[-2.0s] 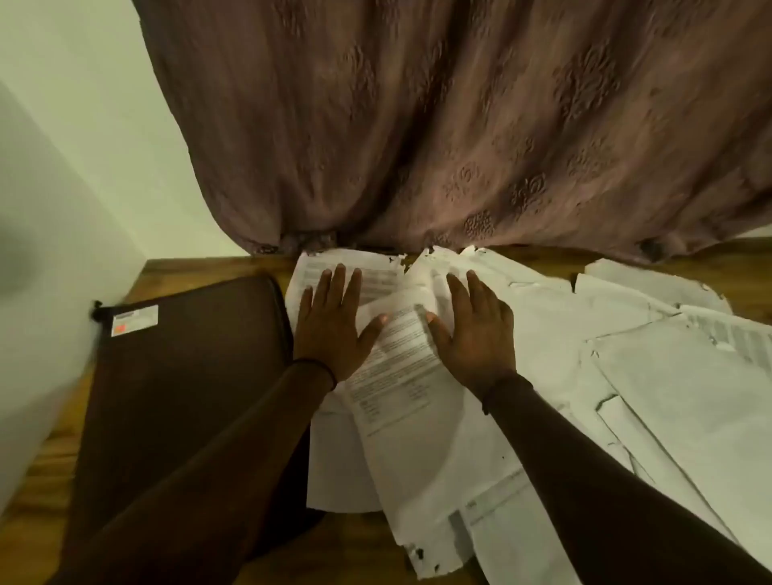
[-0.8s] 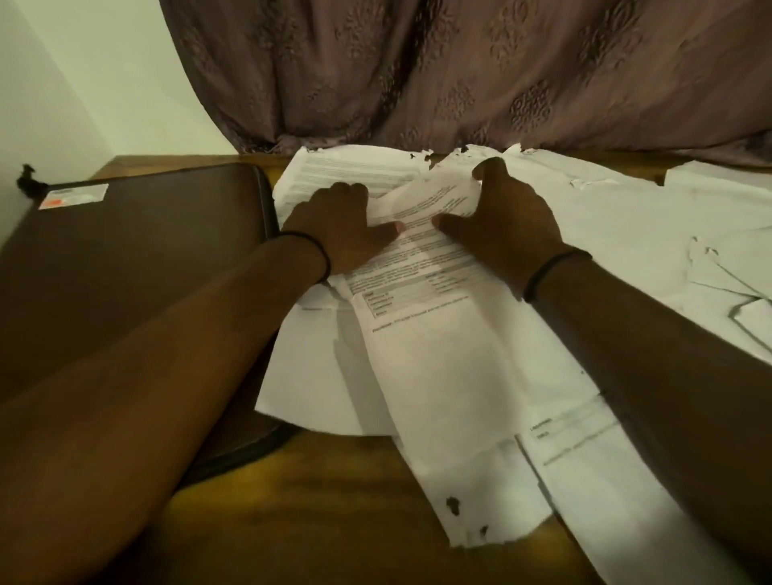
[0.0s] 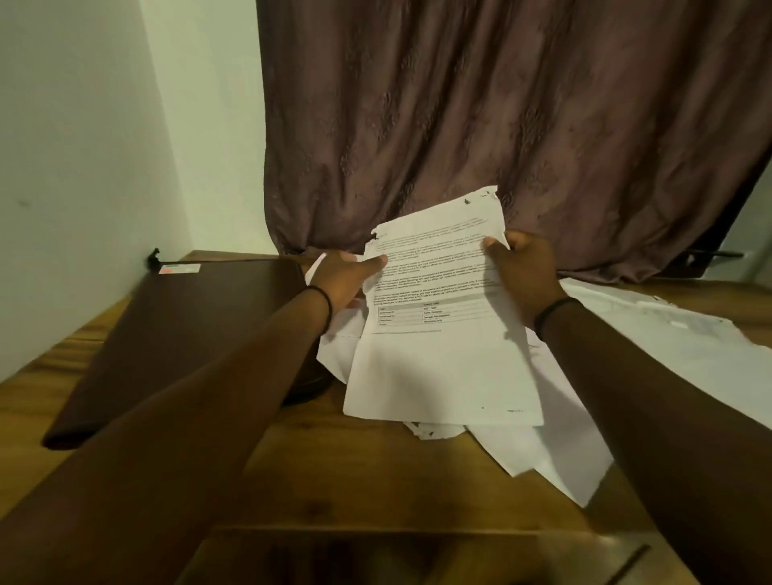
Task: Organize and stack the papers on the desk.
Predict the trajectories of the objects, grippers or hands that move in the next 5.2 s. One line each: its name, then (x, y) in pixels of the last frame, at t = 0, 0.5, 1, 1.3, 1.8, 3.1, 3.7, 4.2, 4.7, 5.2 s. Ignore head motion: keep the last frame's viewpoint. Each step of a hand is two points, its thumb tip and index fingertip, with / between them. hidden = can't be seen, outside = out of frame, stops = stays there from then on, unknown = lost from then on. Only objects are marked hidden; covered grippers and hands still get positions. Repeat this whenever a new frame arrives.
stack of printed papers: (440, 314) (473, 242) (465, 329) (451, 344) (440, 242) (372, 324) (374, 330) (386, 337) (357, 349) (364, 336)
printed paper sheet: hidden hidden hidden hidden hidden (476, 307) (480, 300) (503, 219) (416, 299) (357, 310)
left hand: (389, 252)/(375, 265) (443, 145)/(479, 167) (403, 250)/(418, 241) (389, 271)/(399, 267) (396, 221)/(405, 207) (331, 276)/(340, 270) (336, 280)/(340, 275) (342, 284)/(350, 276) (325, 250)/(350, 254) (306, 276)/(309, 264)
right hand: (487, 238)/(478, 250) (512, 143)/(472, 171) (502, 248)/(491, 257) (493, 287)/(498, 296) (398, 276)/(385, 263) (473, 307)/(492, 295) (456, 314)/(472, 300) (522, 250)/(519, 247) (464, 298)/(457, 289) (456, 301)/(468, 299)

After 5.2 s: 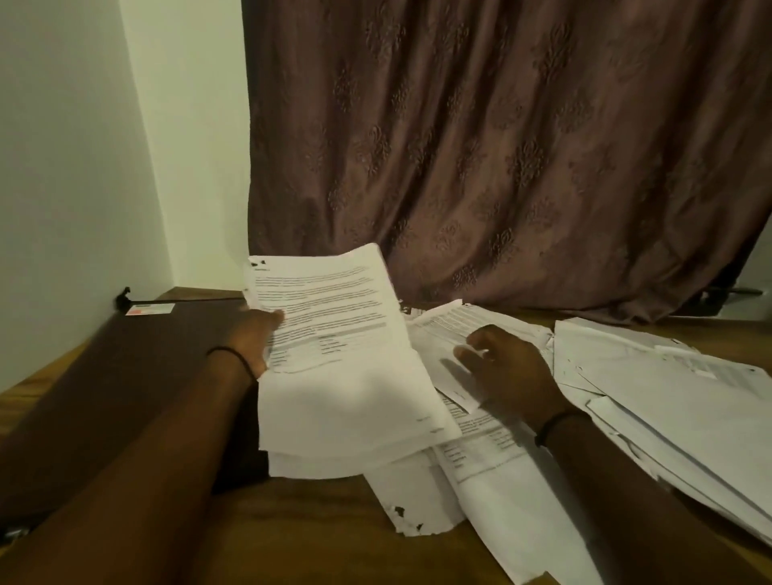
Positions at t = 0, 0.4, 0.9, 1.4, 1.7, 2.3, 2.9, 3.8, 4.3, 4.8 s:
stack of printed papers: (344, 392) (346, 393) (355, 399) (353, 414) (342, 395) (318, 390) (332, 391) (388, 412) (434, 416) (427, 414)
printed paper sheet: (341, 356) (344, 366) (353, 374) hidden hidden hidden hidden hidden hidden hidden
printed paper sheet: (482, 344) (486, 352) (439, 253) (345, 347) (339, 337) (315, 335) (335, 337) hidden hidden hidden
printed paper sheet with title: (501, 470) (501, 470) (501, 470) (501, 470) (501, 470) (470, 474) (473, 364) (388, 387) (455, 391) (431, 394)
printed paper sheet: hidden hidden hidden hidden (723, 445) (723, 445) (723, 445) (723, 445) outside (488, 313)
left hand: (285, 319)/(290, 304) (293, 330)/(301, 314) (309, 332)/(320, 318) (302, 322)/(313, 314) (291, 323)/(294, 309) (262, 317)/(263, 309) (283, 324)/(289, 307) (352, 338)/(359, 319) (398, 348)/(405, 338) (397, 345)/(401, 335)
right hand: (452, 350)/(466, 345) (420, 378)/(438, 348) (474, 311)/(466, 280) (388, 444)/(365, 364) (468, 360)/(488, 355) (409, 428)/(435, 413) (479, 304)/(484, 319) (479, 322)/(465, 331) (584, 377)/(608, 376) (490, 279)/(480, 263)

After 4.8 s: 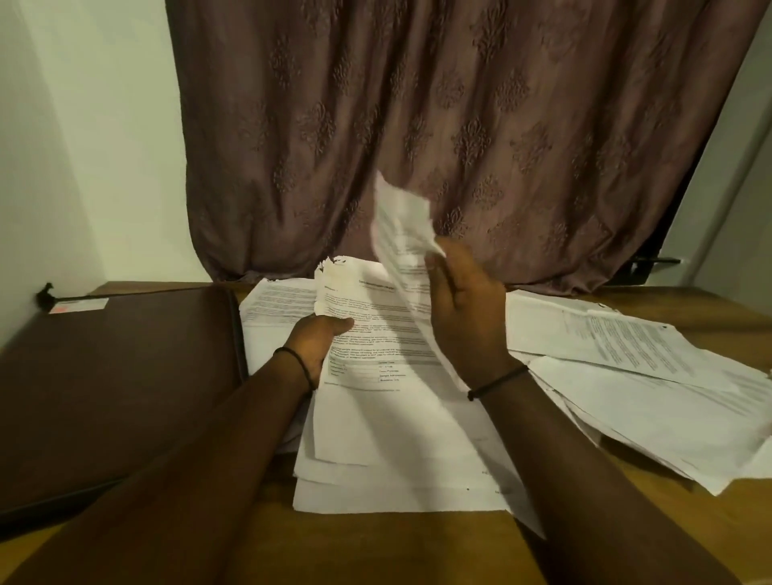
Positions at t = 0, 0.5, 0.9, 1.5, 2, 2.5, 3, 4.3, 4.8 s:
stack of printed papers: (386, 392) (406, 396) (399, 404) (399, 409) (417, 436) (406, 375) (413, 240) (423, 259) (417, 301)
printed paper sheet: (416, 277) (421, 366) (412, 381) (412, 383) hidden hidden hidden hidden hidden
printed paper sheet: (603, 338) (603, 338) (615, 341) (473, 292) (413, 350) (440, 305) (495, 154) (498, 246) (481, 299)
left hand: (353, 327)/(357, 317) (346, 285)/(363, 301) (353, 341)/(363, 325) (350, 318)/(360, 315) (352, 301)/(371, 303) (361, 302)/(369, 274) (360, 209)/(368, 186) (372, 198)/(383, 203) (328, 212)/(371, 220)
right hand: (436, 254)/(426, 239) (463, 298)/(489, 321) (492, 335)/(526, 323) (458, 289)/(447, 273) (450, 417)/(431, 418) (450, 303)/(446, 286) (466, 232)/(476, 201) (488, 237)/(485, 220) (511, 247)/(509, 273)

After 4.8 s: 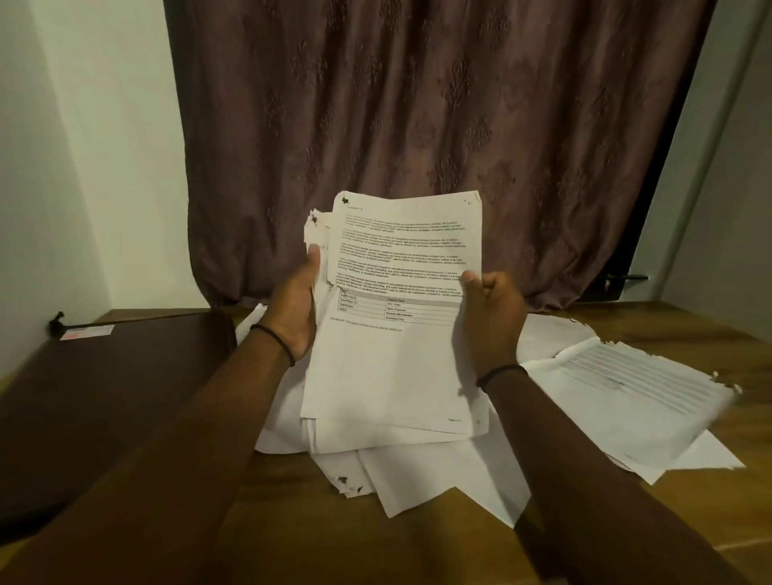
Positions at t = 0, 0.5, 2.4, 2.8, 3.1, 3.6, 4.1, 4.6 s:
stack of printed papers: (392, 320) (391, 328) hidden (280, 308) (362, 350) (374, 365) (375, 375) (374, 386)
printed paper sheet: (396, 311) (394, 326) hidden (280, 308) (356, 345) hidden hidden hidden
printed paper sheet: (416, 473) (416, 473) hidden (440, 346) (385, 323) (379, 359) (376, 369) (372, 383)
left hand: (313, 244)/(351, 250) (324, 256)/(343, 262) unknown

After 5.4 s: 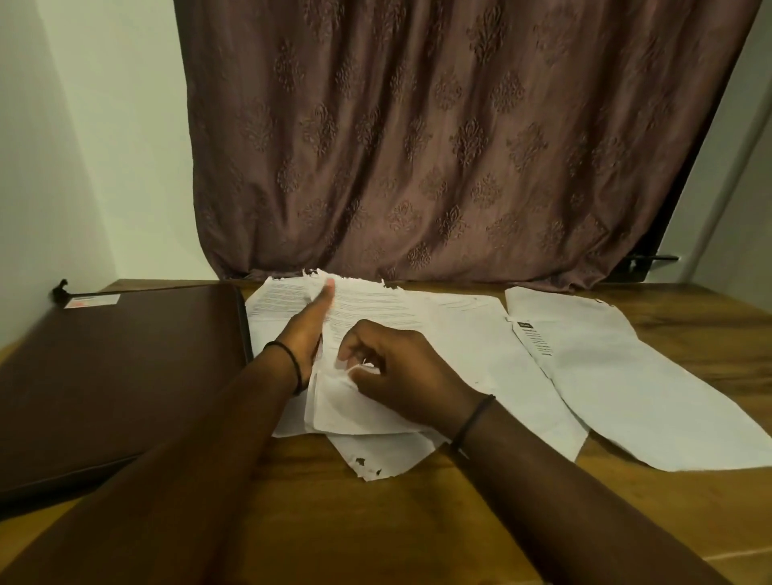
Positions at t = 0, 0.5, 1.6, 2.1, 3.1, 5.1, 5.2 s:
stack of printed papers: (368, 368) (383, 364) (380, 383) (386, 375) (386, 368) (380, 393) (381, 369)
printed paper sheet: (368, 356) (386, 355) (384, 383) (390, 374) hidden hidden hidden
printed paper sheet with title: (639, 392) (665, 396) (402, 296) (455, 240) (391, 360) (386, 421) (385, 368)
printed paper sheet: (507, 362) (507, 362) (507, 362) (507, 362) (538, 360) (424, 333) (419, 303)
left hand: (340, 287)/(359, 307) (354, 341)/(353, 318) (351, 335)/(352, 321) (355, 342)/(355, 322) (348, 334)/(356, 316) (341, 323)/(348, 318) (338, 320)/(344, 312)
right hand: (349, 367)/(339, 356) (503, 337)/(524, 332) (427, 316)/(407, 308) (500, 256)/(500, 250) (479, 309)/(496, 322) (451, 313)/(447, 302) (482, 294)/(487, 290)

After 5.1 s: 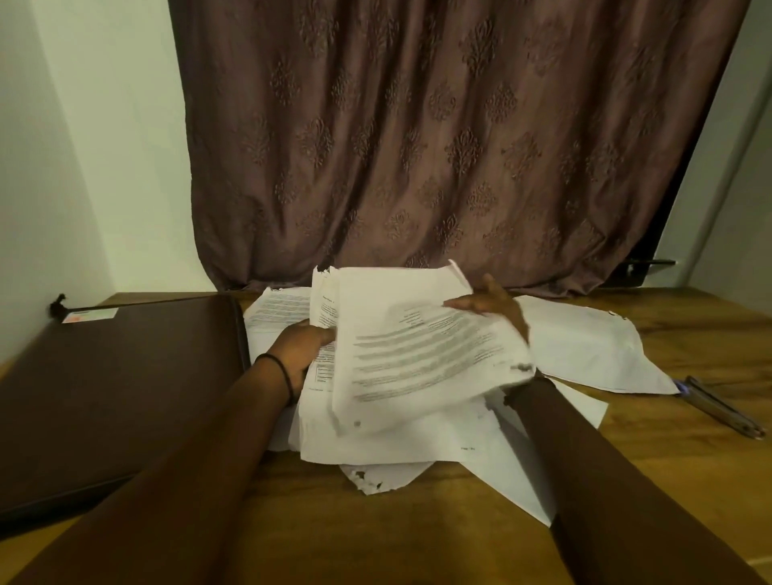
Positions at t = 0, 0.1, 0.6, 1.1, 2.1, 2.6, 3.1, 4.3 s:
stack of printed papers: (380, 404) (380, 380) (366, 378) (375, 384) (391, 377) (390, 393) (390, 411) (391, 369)
printed paper sheet with title: (386, 434) (384, 380) (357, 378) hidden hidden hidden hidden hidden
printed paper sheet: (422, 344) (417, 313) (382, 324) (382, 372) (395, 369) (393, 389) (391, 411) hidden
printed paper sheet: (591, 344) (591, 344) (591, 344) (591, 344) (551, 336) (417, 372) (424, 334) (393, 349)
left hand: (340, 333)/(346, 329) (337, 331)/(342, 323) (329, 324)/(336, 316) (353, 329)/(358, 325) (347, 348)/(351, 330) (356, 330)/(363, 320) (350, 323)/(358, 314) (340, 344)/(342, 322)
right hand: (449, 322)/(445, 311) (480, 302)/(486, 299) (397, 347)/(395, 356) (369, 334)/(359, 329) (483, 292)/(490, 293) (506, 264)/(488, 268) (525, 310)/(533, 300) (493, 352)/(529, 347)

